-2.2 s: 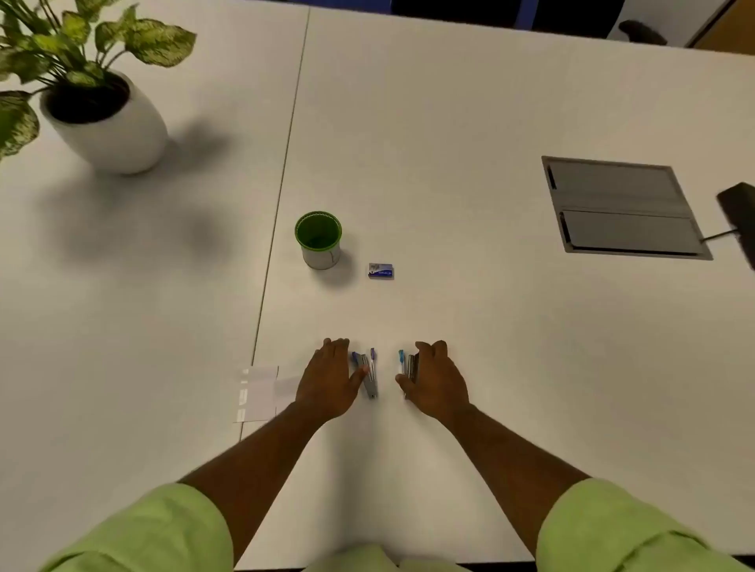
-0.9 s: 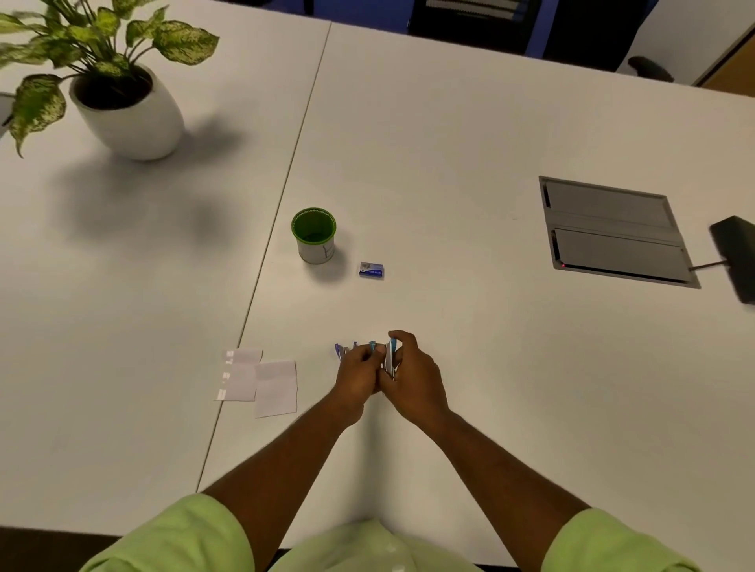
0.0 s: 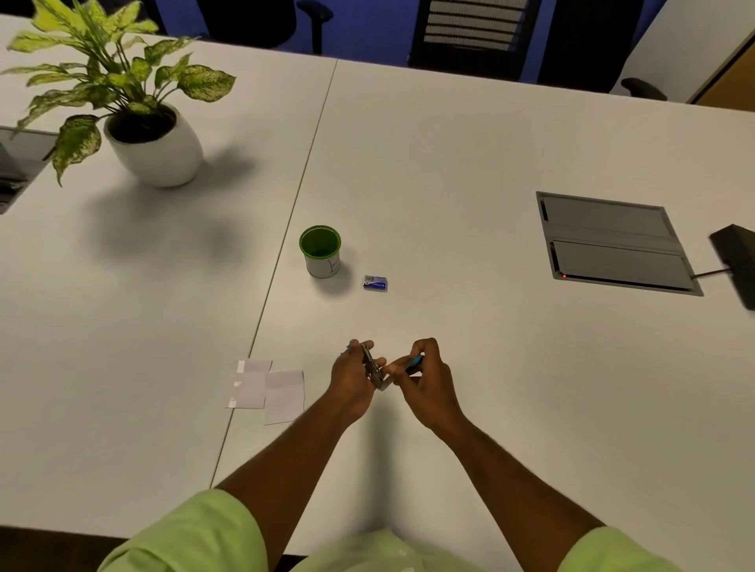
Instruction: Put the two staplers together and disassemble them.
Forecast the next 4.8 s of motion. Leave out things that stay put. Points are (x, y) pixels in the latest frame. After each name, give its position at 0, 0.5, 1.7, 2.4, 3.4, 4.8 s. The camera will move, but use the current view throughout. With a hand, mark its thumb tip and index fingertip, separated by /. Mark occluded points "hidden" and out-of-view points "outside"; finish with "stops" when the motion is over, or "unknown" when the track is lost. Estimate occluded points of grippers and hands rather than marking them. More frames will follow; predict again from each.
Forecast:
left hand: (355, 343)/(376, 348) (371, 345)/(377, 341) (377, 352)/(395, 347) (379, 357)/(397, 348) (364, 350)/(380, 342) (370, 356)/(385, 351)
right hand: (390, 365)/(410, 356) (397, 380)/(409, 385) (381, 327)/(379, 334) (385, 339)/(379, 335) (394, 366)/(380, 361) (387, 355)/(381, 350)

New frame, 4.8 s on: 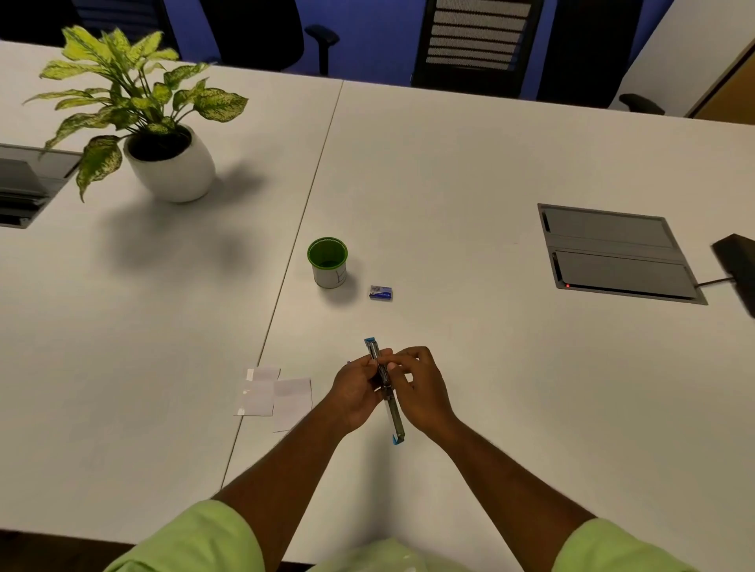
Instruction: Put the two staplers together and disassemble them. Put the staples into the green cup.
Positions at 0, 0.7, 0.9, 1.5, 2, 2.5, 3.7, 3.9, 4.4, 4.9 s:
light blue metal stapler: (386, 389) (396, 385) (404, 383) (420, 384) (414, 384) (409, 387) (408, 376) (417, 366) (455, 346) (452, 350)
left hand: (377, 363)/(391, 358) (390, 362)/(393, 363) (399, 358)/(398, 362) (424, 360)/(413, 365) (409, 371)/(407, 374) (411, 361)/(399, 370) (407, 371)/(409, 367) (399, 362)/(399, 359) (338, 346)/(329, 326) (331, 351)/(314, 323)
right hand: (393, 362)/(388, 357) (391, 384)/(400, 375) (400, 379)/(408, 373) (424, 378)/(414, 382) (411, 386)/(418, 379) (413, 380)/(403, 387) (410, 388)/(414, 379) (418, 379)/(422, 371) (454, 356)/(456, 348) (451, 361)/(452, 348)

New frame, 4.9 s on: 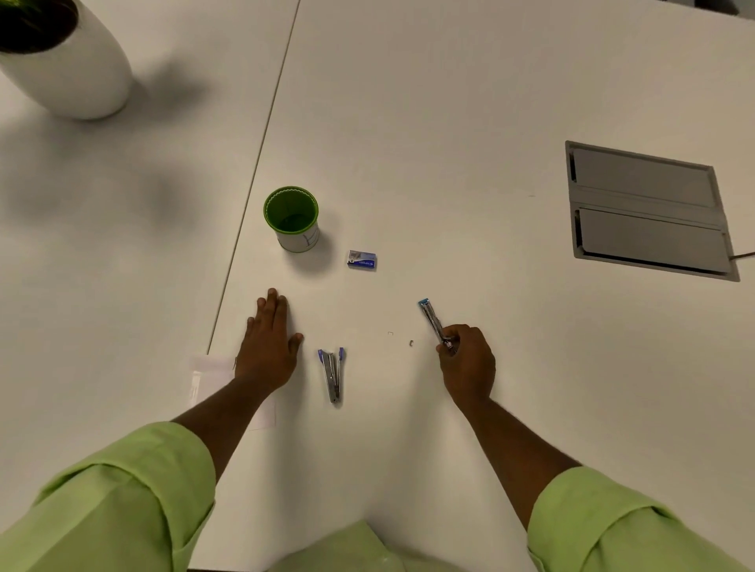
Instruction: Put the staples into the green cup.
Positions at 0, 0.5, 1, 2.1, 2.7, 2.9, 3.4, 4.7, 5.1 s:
light blue metal stapler: (445, 339) (428, 313) stops
tiny clump of staples: (410, 343) (410, 343) hidden hidden hidden hidden hidden hidden (390, 303)
left hand: (298, 334)/(277, 299) (297, 334)/(276, 299) (296, 334)/(276, 300) (301, 325)/(279, 291) (302, 319)/(279, 285) (302, 321)/(279, 286) (302, 322)/(280, 286) (302, 321)/(278, 286) (289, 309)/(264, 273)
right hand: (442, 351)/(445, 335) (415, 349)/(416, 340) (406, 342)/(408, 338) (388, 328)/(398, 333) (403, 334)/(398, 328) (405, 334)/(402, 327) (400, 330)/(404, 336) (402, 326)/(401, 321) (389, 304)/(377, 296)

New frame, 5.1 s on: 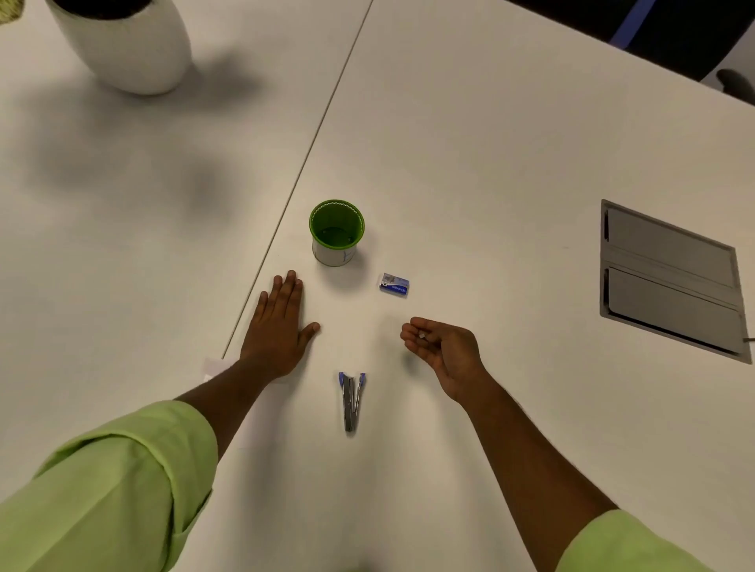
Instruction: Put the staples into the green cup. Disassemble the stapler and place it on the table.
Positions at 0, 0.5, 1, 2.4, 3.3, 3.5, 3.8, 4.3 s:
light blue metal stapler: (466, 351) (466, 351) (466, 351) (466, 351) (477, 374) (471, 373) (456, 409) (415, 477)
tiny clump of staples: (422, 335) (382, 260) hidden hidden hidden hidden hidden hidden
left hand: (315, 323)/(295, 282) (316, 320)/(290, 277) (315, 320)/(290, 277) (310, 330)/(293, 288) (400, 359)/(401, 353) (412, 363)/(413, 358) (410, 380)/(401, 369) (355, 460)/(357, 457)
right hand: (423, 336)/(411, 326) (381, 264)/(374, 253) (346, 215)/(340, 214) (442, 287)/(433, 280) (465, 376)/(473, 371) (462, 377)/(467, 372) (444, 411)/(447, 401) (412, 478)/(409, 464)

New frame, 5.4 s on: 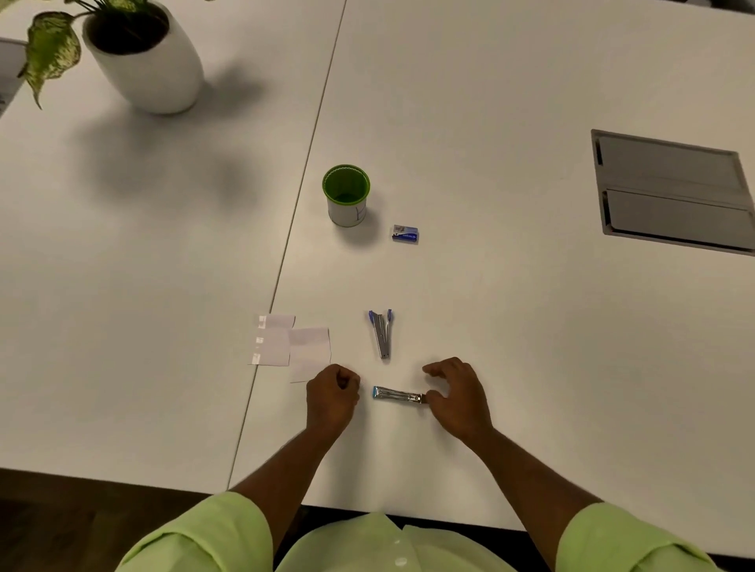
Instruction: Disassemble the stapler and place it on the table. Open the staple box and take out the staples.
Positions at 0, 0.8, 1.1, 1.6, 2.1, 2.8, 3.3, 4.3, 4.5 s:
blue and white staple box: (405, 233) (405, 233) (405, 232) (405, 254) (397, 307) (392, 330) (388, 345) (390, 361) (390, 362)
left hand: (353, 381)/(355, 384) (370, 247)/(370, 253) (386, 230)/(384, 229) (385, 256)/(390, 253) (385, 309)/(388, 298) (378, 336)/(380, 322) (390, 328)/(387, 325) (382, 357)/(382, 348) (383, 360)/(383, 351)
right hand: (433, 396)/(425, 374) (425, 255)/(427, 248) (421, 234)/(422, 231) (415, 255)/(421, 254) (405, 309)/(408, 295) (409, 329)/(410, 320) (406, 342)/(403, 335) (408, 355)/(414, 360) (404, 358)/(412, 364)

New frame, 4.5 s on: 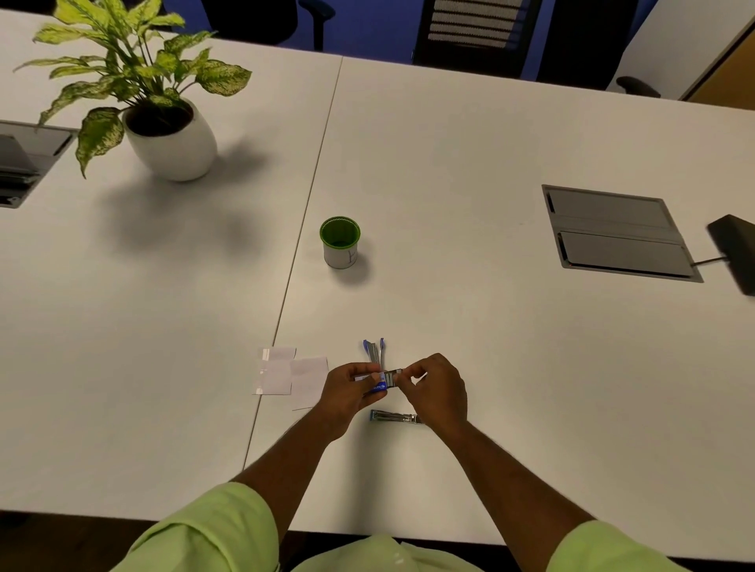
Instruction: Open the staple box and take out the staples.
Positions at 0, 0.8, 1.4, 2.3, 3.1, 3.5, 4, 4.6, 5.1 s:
blue and white staple box: (385, 380) (387, 379) (388, 376) (396, 378) (397, 376) (399, 359) (402, 308) (388, 256) (385, 256)
pair of short staple strips: hidden hidden (432, 376) hidden hidden hidden (449, 386) stops
left hand: (378, 378)/(378, 370) (382, 376)/(381, 368) (380, 374)/(380, 367) (388, 377)/(388, 371) (399, 369)/(401, 365) (400, 355)/(403, 352) (349, 315)/(342, 302) (349, 305)/(337, 278) (349, 304)/(335, 278)
right hand: (397, 375)/(405, 379) (410, 371)/(411, 374) (437, 367)/(433, 375) (429, 380)/(425, 378) (404, 373)/(407, 371) (404, 359)/(409, 357) (412, 311)/(417, 307) (396, 260)/(401, 253) (395, 258)/(398, 256)

